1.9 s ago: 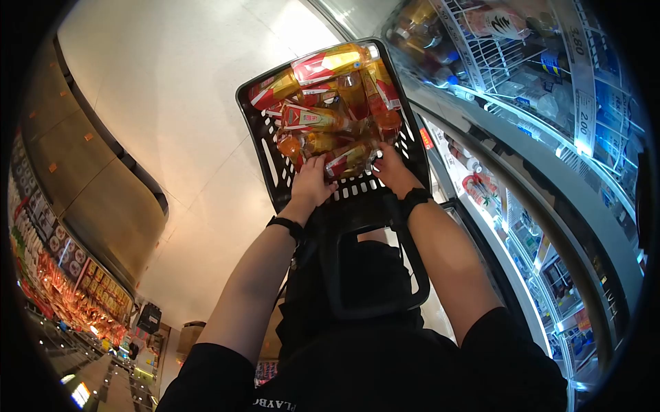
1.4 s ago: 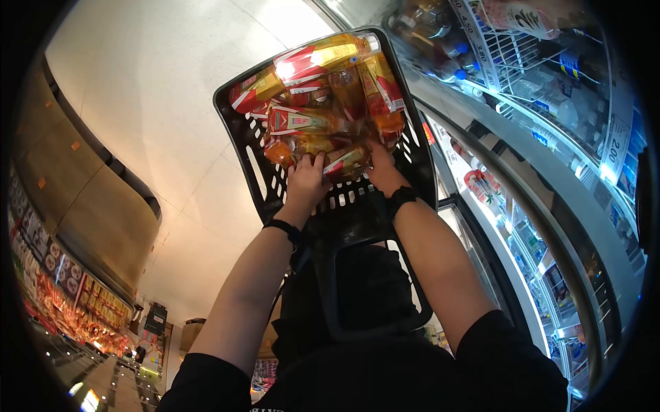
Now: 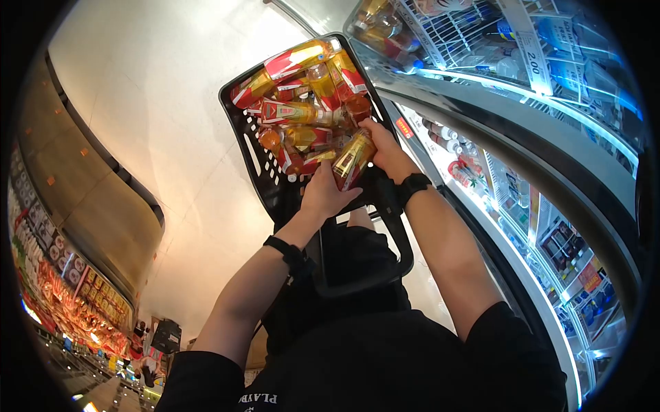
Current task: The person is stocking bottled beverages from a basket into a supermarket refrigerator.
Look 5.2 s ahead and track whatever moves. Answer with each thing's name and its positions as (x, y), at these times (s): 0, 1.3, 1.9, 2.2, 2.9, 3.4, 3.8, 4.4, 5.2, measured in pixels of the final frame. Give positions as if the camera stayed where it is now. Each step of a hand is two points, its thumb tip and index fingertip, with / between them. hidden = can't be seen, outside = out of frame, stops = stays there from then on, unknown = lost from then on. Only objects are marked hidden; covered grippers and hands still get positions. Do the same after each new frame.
amber drink bottle with yellow and red label: (354, 158) (434, 317) (476, 342) (486, 349) (516, 375) (524, 391) (536, 411) outside outside
left hand: (359, 192)/(332, 165) (421, 290)/(438, 289) (468, 323)/(461, 321) (484, 326)/(470, 323) (520, 363)/(504, 348) (528, 372)/(521, 356) (545, 400)/(544, 375) unknown
right hand: (359, 122)/(357, 126) (475, 274)/(468, 273) (530, 318)/(513, 320) (539, 330)/(527, 330) (557, 363)/(550, 360) (557, 391)/(555, 386) unknown

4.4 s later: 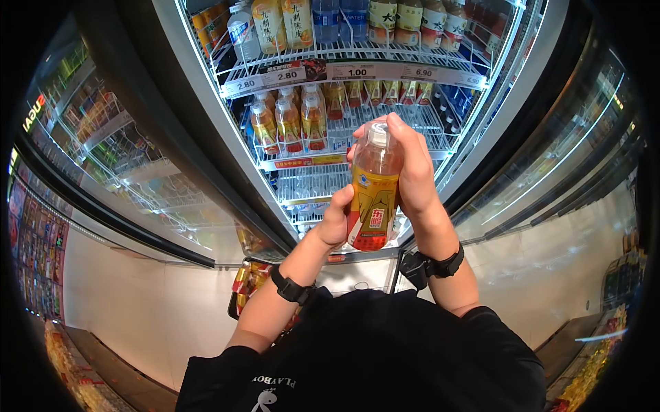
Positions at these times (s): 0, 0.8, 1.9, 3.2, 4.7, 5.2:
amber drink bottle with yellow and red label: (374, 187) (364, 185) (363, 171) (362, 161) (358, 143) (354, 136)
left hand: (345, 180)/(390, 181) (334, 182)/(378, 181) (387, 222)/(367, 176) (381, 206)/(360, 162) (373, 179)/(350, 147) (368, 170)/(346, 141)
right hand: (395, 114)/(359, 135) (373, 111)/(346, 134) unknown

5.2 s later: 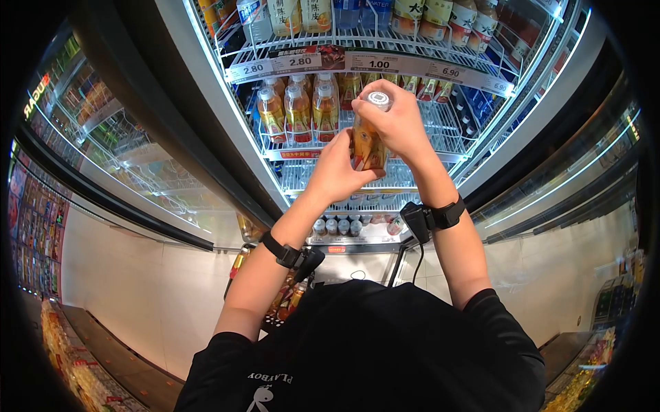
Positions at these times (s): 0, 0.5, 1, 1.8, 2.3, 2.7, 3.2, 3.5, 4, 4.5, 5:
amber drink bottle with yellow and red label: (371, 136) (366, 127) (366, 115) (359, 114) (354, 108) (355, 108) (350, 111) stops
left hand: (382, 174)/(361, 139) (378, 161)/(357, 133) (373, 146)/(357, 116) (364, 132)/(352, 100) (358, 124)/(348, 102) (359, 121)/(349, 98) (355, 123)/(344, 88) (349, 118)/(343, 85) (349, 125)/(343, 95) (350, 126)/(341, 98) (348, 124)/(340, 89)
right hand: (355, 104)/(361, 102) (352, 96)/(358, 94) (354, 87)/(360, 85) (350, 91)/(355, 85) (345, 97)/(351, 89) (346, 99)/(352, 90) (341, 104)/(349, 92) (343, 100)/(348, 91) (342, 99)/(347, 91) (343, 98)/(349, 92) (340, 96)/(347, 86)

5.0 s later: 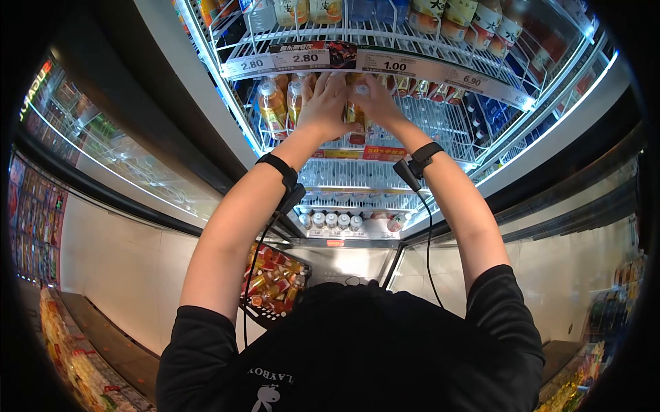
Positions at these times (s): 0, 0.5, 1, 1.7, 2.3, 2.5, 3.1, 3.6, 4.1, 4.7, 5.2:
amber drink bottle with yellow and red label: (357, 111) (360, 110) (359, 111) (358, 103) (358, 100) stops
left hand: (355, 126)/(348, 87) (351, 117)/(364, 82) (351, 114)/(363, 83) (354, 96)/(359, 76) (355, 88)/(357, 72) (357, 85)/(359, 68) (362, 96)/(359, 80) (349, 166)/(346, 141) (335, 224)/(331, 209) (312, 262)/(308, 256) (281, 279)/(280, 275)
right hand: (348, 95)/(356, 84) (365, 119)/(365, 89) (367, 116)/(363, 91) (367, 99)/(361, 79) (366, 89)/(362, 73) (366, 88)/(362, 73) (378, 98)/(369, 77) (393, 155)/(394, 136) (376, 210)/(377, 201) (360, 229)/(361, 227) (323, 241)/(324, 241)

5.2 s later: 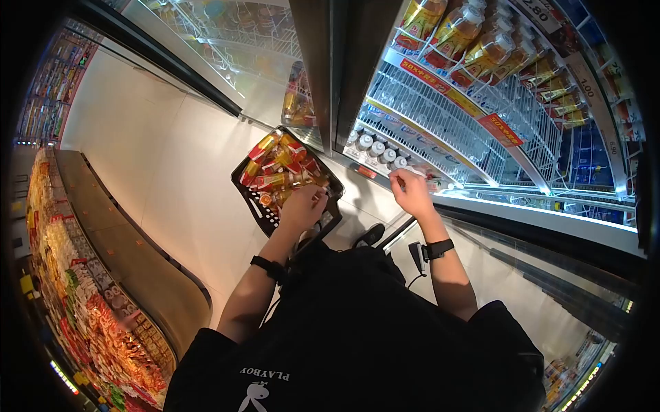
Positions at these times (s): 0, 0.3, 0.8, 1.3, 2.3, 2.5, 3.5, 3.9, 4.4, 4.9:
amber drink bottle with yellow and red label: hidden hidden (304, 208) (304, 208) (304, 208) (305, 207) (314, 203) (307, 199) (300, 188) (299, 178)
left hand: (325, 199)/(324, 192) (302, 193)/(300, 189) (270, 197)/(270, 195) (277, 210)/(277, 210) (295, 211)/(296, 211) (295, 210)/(295, 211) (305, 213)/(305, 215) (293, 201)/(294, 211) (283, 187)/(290, 193) (300, 168)/(313, 172)
right hand: (393, 179)/(393, 178) (362, 172)/(362, 171) (322, 171)/(322, 167) (313, 183)/(315, 180) (315, 199)/(322, 198) (316, 200)/(323, 199) (323, 190)/(327, 193) (316, 185)/(323, 187) (308, 172)/(318, 173) (289, 174)/(304, 159)

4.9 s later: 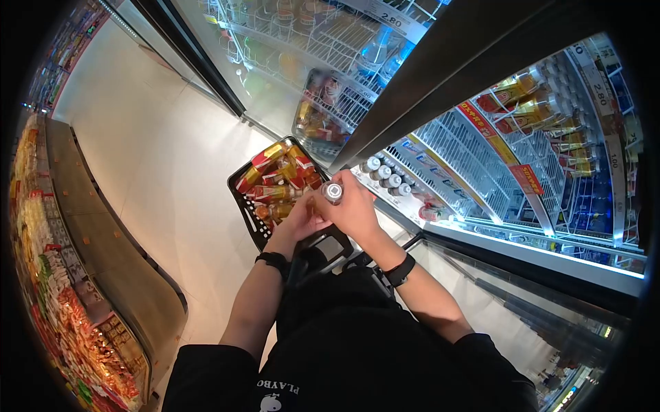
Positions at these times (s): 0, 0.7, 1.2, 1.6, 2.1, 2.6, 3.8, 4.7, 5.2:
amber drink bottle with yellow and red label: (323, 202) (389, 233) (458, 264) (501, 291) (520, 257) (533, 275) (563, 271) (580, 185) (586, 173)
left hand: (320, 190)/(333, 195) (401, 225)/(407, 226) (440, 232)/(449, 245) (457, 323)/(479, 288) (498, 294)/(498, 255) (506, 311)/(515, 263) (529, 292)/(542, 250) (551, 197)/(555, 164) (553, 173)/(558, 139)
right hand: (319, 199)/(337, 184) (388, 240)/(397, 224) (502, 265)/(486, 238) (555, 295)/(541, 274) (547, 233)/(543, 223) (562, 249)/(558, 245) (592, 251)/(592, 247) (602, 163)/(601, 158) (595, 147)/(593, 142)

